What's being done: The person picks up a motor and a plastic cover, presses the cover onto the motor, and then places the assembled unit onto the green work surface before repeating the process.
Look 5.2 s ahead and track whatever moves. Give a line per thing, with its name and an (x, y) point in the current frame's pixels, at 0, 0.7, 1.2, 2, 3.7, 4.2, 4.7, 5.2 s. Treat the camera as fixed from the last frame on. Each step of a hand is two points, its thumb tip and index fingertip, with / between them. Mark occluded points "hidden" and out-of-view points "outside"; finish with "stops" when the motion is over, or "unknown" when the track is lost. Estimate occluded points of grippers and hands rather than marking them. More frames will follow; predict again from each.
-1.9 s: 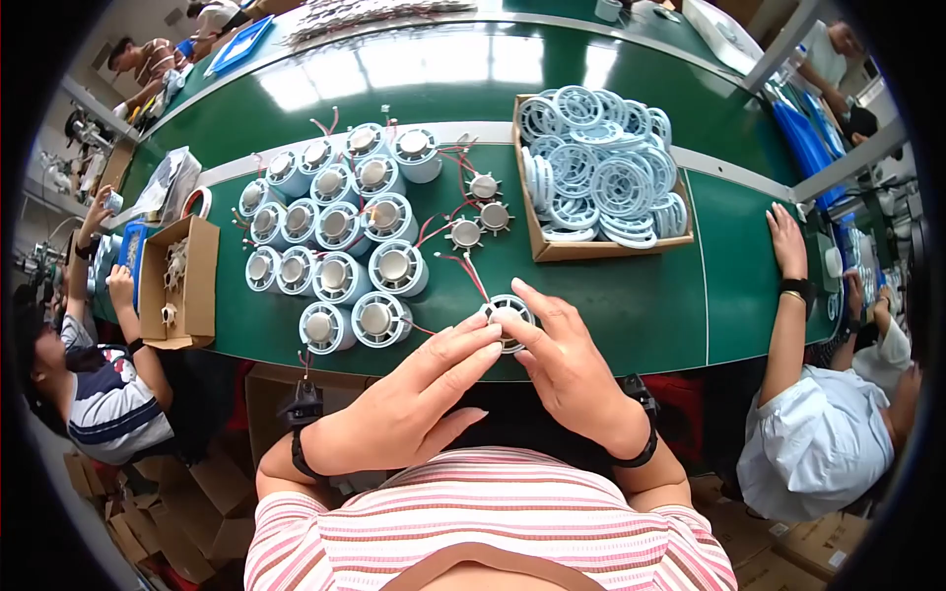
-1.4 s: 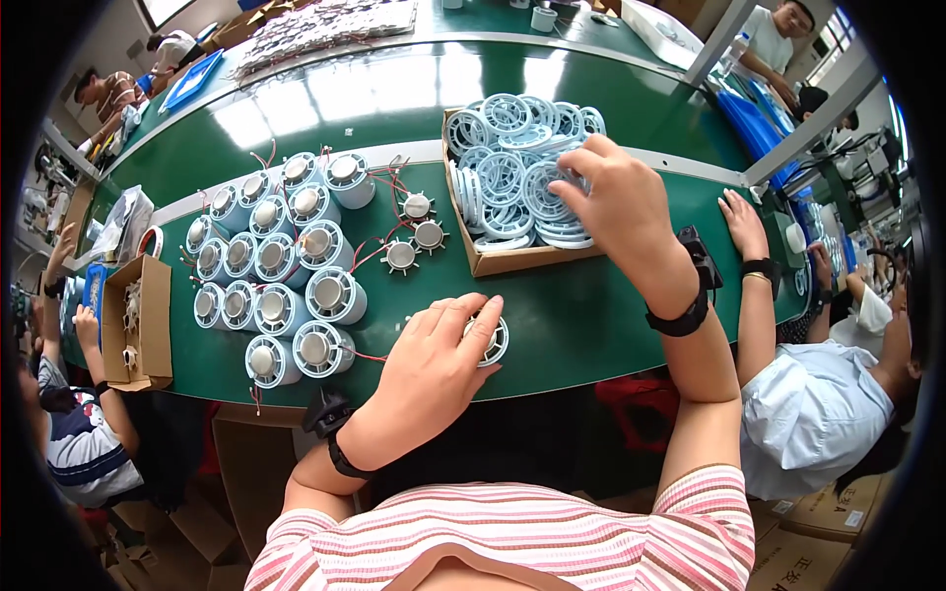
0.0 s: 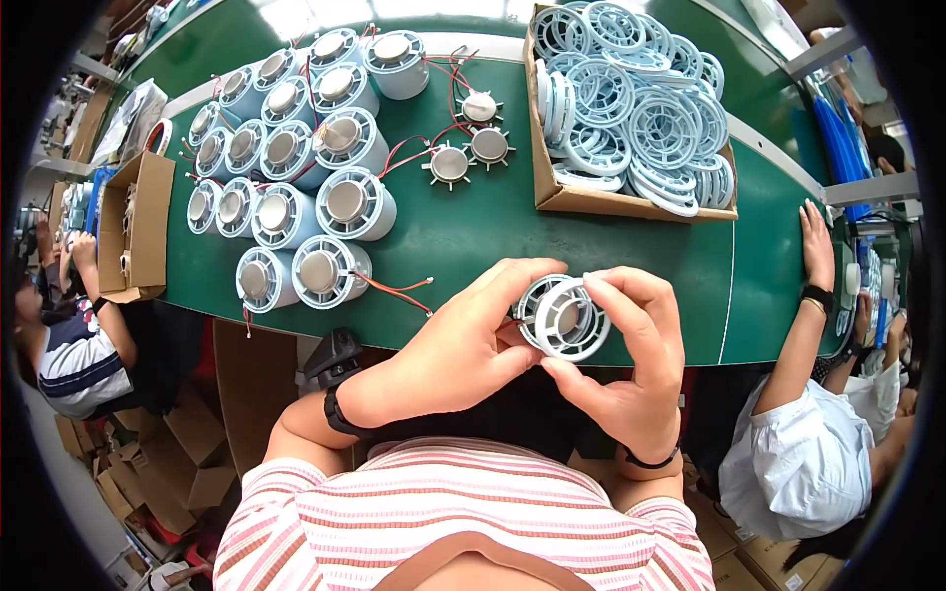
light blue cylindrical motor: (545, 309) (555, 316) (565, 322) (865, 293) (865, 293) (865, 293) hidden hidden
light blue cylindrical motor: (330, 272) (330, 272) (330, 272) (467, 307) hidden (511, 289) (512, 288) (487, 299)
light blue spoked ring cover: (571, 319) (559, 317) (571, 322) (868, 295) (868, 295) (868, 295) hidden hidden
light blue spoked ring cover: hidden hidden hidden hidden (717, 166) (719, 165) (721, 165) (669, 298)
left hand: (540, 349)/(558, 265) (543, 346)/(554, 266) (539, 349)/(540, 279) (486, 334)/(497, 282) unknown
right hand: (554, 354)/(588, 282) (536, 361)/(558, 277) (552, 347)/(546, 294) (672, 123)/(676, 103) (727, 168)/(733, 150) (728, 168)/(734, 150) (733, 170)/(739, 154) (689, 296)/(708, 293)

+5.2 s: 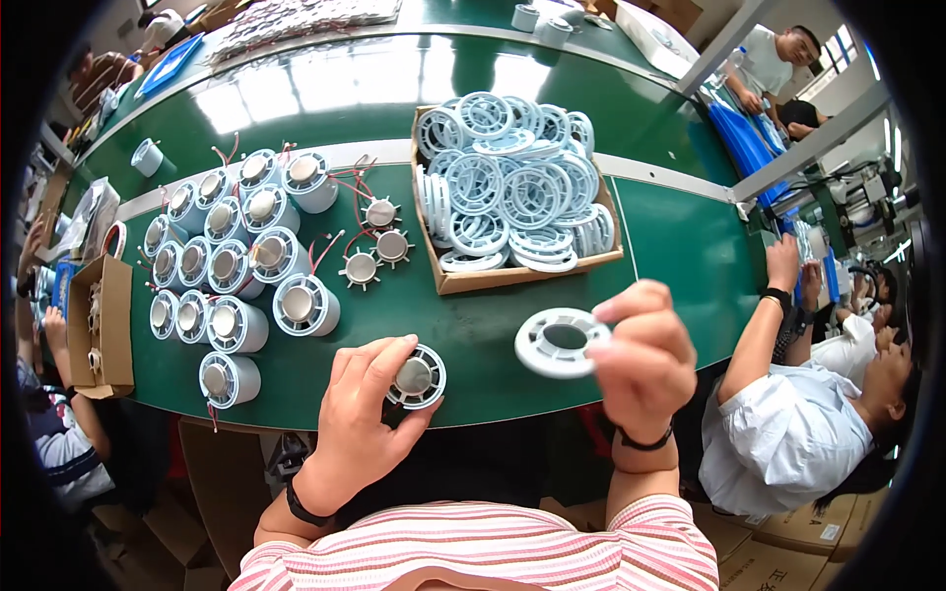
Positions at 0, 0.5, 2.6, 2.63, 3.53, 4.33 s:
light blue cylindrical motor: (414, 377) (410, 379) (430, 402) (430, 403) (429, 406) (475, 396)
light blue spoked ring cover: (563, 343) (464, 349) (429, 403) (428, 404) (428, 406) (476, 398)
left hand: (428, 397)/(415, 334) (421, 415)/(411, 338) (435, 433)/(451, 360) (433, 433)/(453, 362) (429, 421)/(449, 369) (390, 415)/(390, 358)
right hand: (586, 335)/(595, 329) (485, 391)/(474, 343) (459, 434)/(437, 352) (459, 435)/(437, 354) (462, 439)/(427, 375) (489, 414)/(460, 367)

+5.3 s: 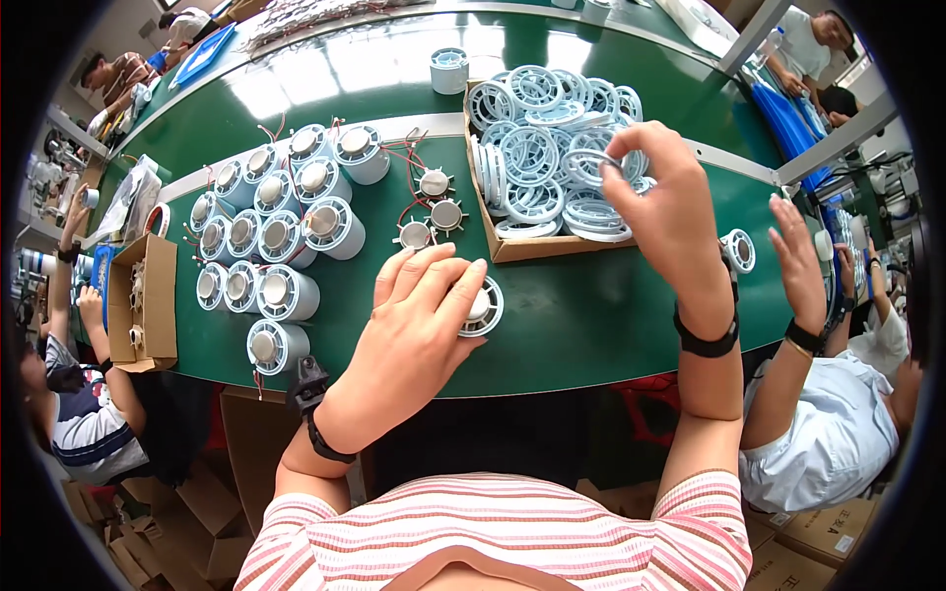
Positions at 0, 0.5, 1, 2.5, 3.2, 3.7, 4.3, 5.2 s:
light blue cylindrical motor: (475, 306) (468, 323) (488, 352) (501, 356) (637, 298) (667, 282) (701, 264) (701, 264)
light blue cylindrical motor: (276, 347) (276, 347) (276, 347) (276, 347) (276, 347) (426, 369) (470, 326) (495, 333)
light blue spoked ring cover: (594, 168) (548, 333) (559, 342) (502, 355) (649, 295) (679, 279) (713, 259) (713, 259)
light blue spoked ring cover: hidden hidden hidden hidden hidden hidden (557, 296) (495, 331)
left hand: (468, 338)/(485, 266) (484, 360)/(469, 277) (490, 387)/(488, 307) (476, 343)/(500, 317) (321, 353)/(264, 313) (419, 389)/(427, 325) (481, 360)/(471, 288) (491, 371)/(509, 299)
right hand: (609, 170)/(613, 151) (552, 368)/(539, 338) (548, 374)/(556, 312) (487, 400)/(493, 317) (627, 318)/(637, 266) (578, 160)/(574, 138) (586, 312)/(575, 300) (505, 369)/(495, 302)

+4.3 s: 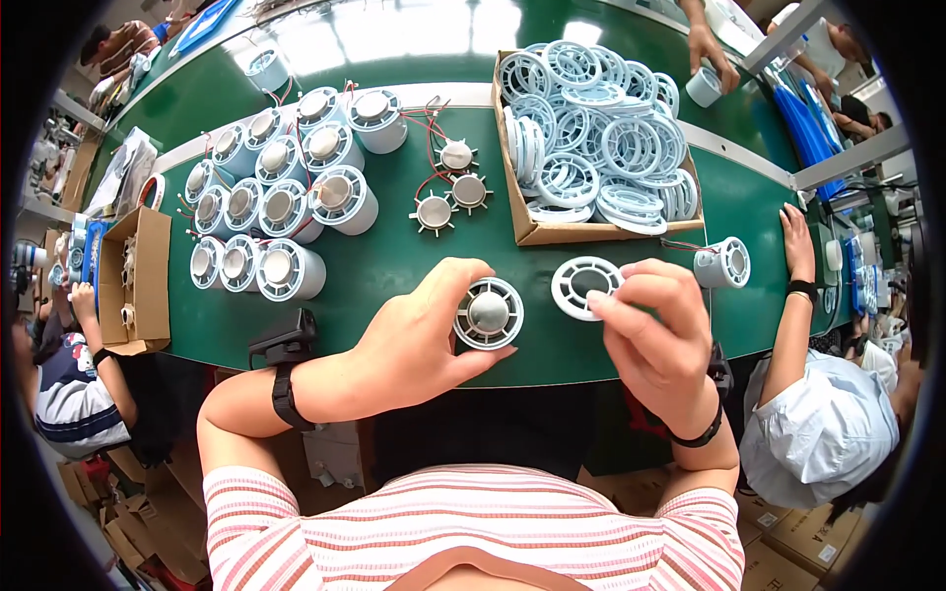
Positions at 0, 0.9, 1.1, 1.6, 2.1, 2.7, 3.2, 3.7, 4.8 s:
light blue cylindrical motor: (488, 313) (515, 322) (517, 326) (518, 326) (517, 327) (696, 267) (736, 250) stops
light blue cylindrical motor: (290, 270) (290, 270) (290, 270) (290, 270) (290, 270) (289, 276) (437, 321) (488, 292) (510, 313)
light blue spoked ring cover: (587, 287) (520, 322) (523, 326) (522, 328) (520, 329) (711, 266) (746, 246) stops
light blue spoked ring cover: hidden hidden hidden hidden hidden hidden hidden (664, 253) (520, 317)
left hand: (497, 348)/(490, 272) (508, 361)/(528, 284) (511, 361)/(532, 282) (511, 345)/(533, 285) (515, 334)/(525, 289) (267, 310)/(284, 244) (417, 348)/(450, 279) (493, 328)/(497, 253) (495, 357)/(534, 280)
right hand: (612, 304)/(605, 293) (523, 360)/(520, 290) (517, 365)/(526, 284) (518, 366)/(532, 293) (514, 356)/(508, 290) (692, 287)/(716, 241) (652, 206)/(642, 168) (694, 243)/(699, 228) (520, 357)/(523, 267)

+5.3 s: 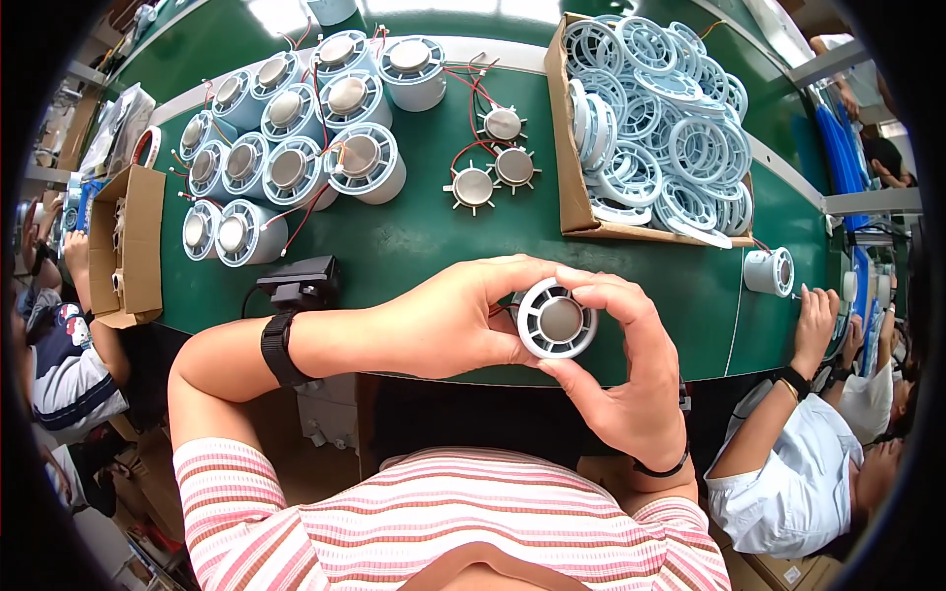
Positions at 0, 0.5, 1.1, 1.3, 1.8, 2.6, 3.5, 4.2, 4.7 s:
light blue cylindrical motor: (554, 316) (556, 318) (554, 320) (554, 322) (561, 324) (724, 294) (797, 295) stops
light blue cylindrical motor: (367, 161) (367, 161) (367, 161) (367, 161) (367, 161) (364, 151) (516, 325) (542, 315) (551, 326)
light blue spoked ring cover: (559, 318) (560, 320) (557, 322) (557, 323) (558, 323) (726, 291) (782, 281) (782, 281) hidden
light blue spoked ring cover: hidden hidden hidden hidden hidden hidden (607, 305) (579, 330) (555, 326)
left hand: (543, 360)/(579, 283) (546, 364)/(585, 283) (540, 362)/(573, 288) (543, 366)/(582, 286) (551, 322)/(576, 288) (357, 211)/(400, 141) (487, 350)/(539, 283) (512, 352)/(555, 275) (527, 353)/(574, 282)
right hand: (547, 363)/(575, 293) (544, 364)/(579, 291) (545, 362)/(576, 320) (548, 365)/(583, 317) (545, 363)/(577, 322) (692, 314)/(721, 265) (617, 333)/(614, 312) (566, 367)/(614, 275) (548, 364)/(580, 266)

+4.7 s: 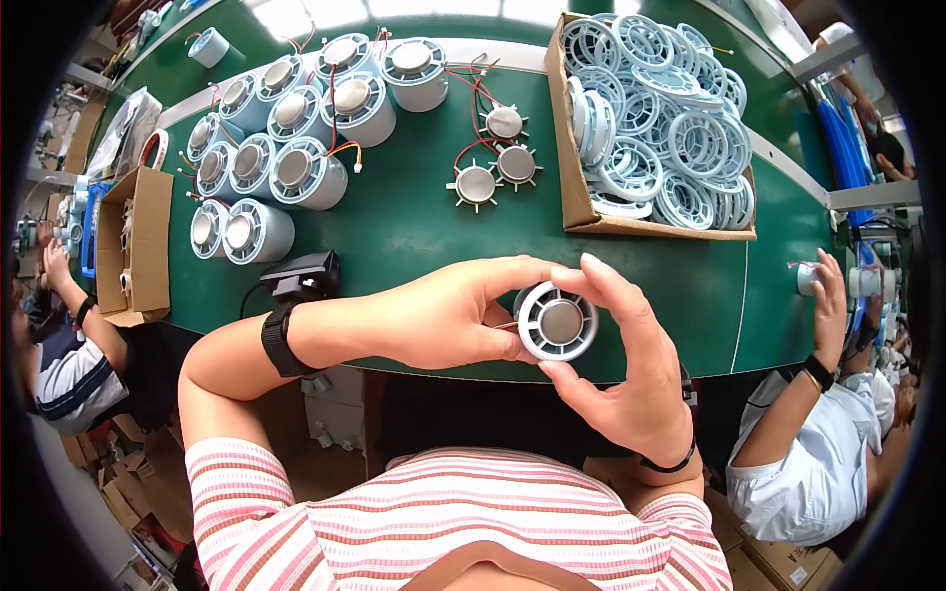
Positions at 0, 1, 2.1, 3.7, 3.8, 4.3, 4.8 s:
light blue cylindrical motor: (554, 319) (653, 327) (806, 286) hidden hidden hidden hidden
light blue cylindrical motor: (306, 174) (306, 174) (502, 281) (546, 326) (548, 325) (560, 337) hidden
light blue spoked ring cover: (559, 321) (665, 326) hidden hidden hidden hidden hidden
light blue spoked ring cover: hidden hidden (603, 298) (550, 328) (550, 327) (566, 335) hidden
left hand: (532, 349)/(577, 277) (388, 247)/(401, 179) (490, 317)/(520, 235) (522, 374)/(569, 304) (528, 363)/(566, 301) (514, 335)/(536, 256) (266, 269)/(274, 193)
right hand: (552, 359)/(582, 258) (647, 349)/(660, 295) (608, 343)/(615, 323) (549, 365)/(556, 285) (547, 365)/(554, 286) (579, 356)/(565, 302) (734, 231)/(741, 194)

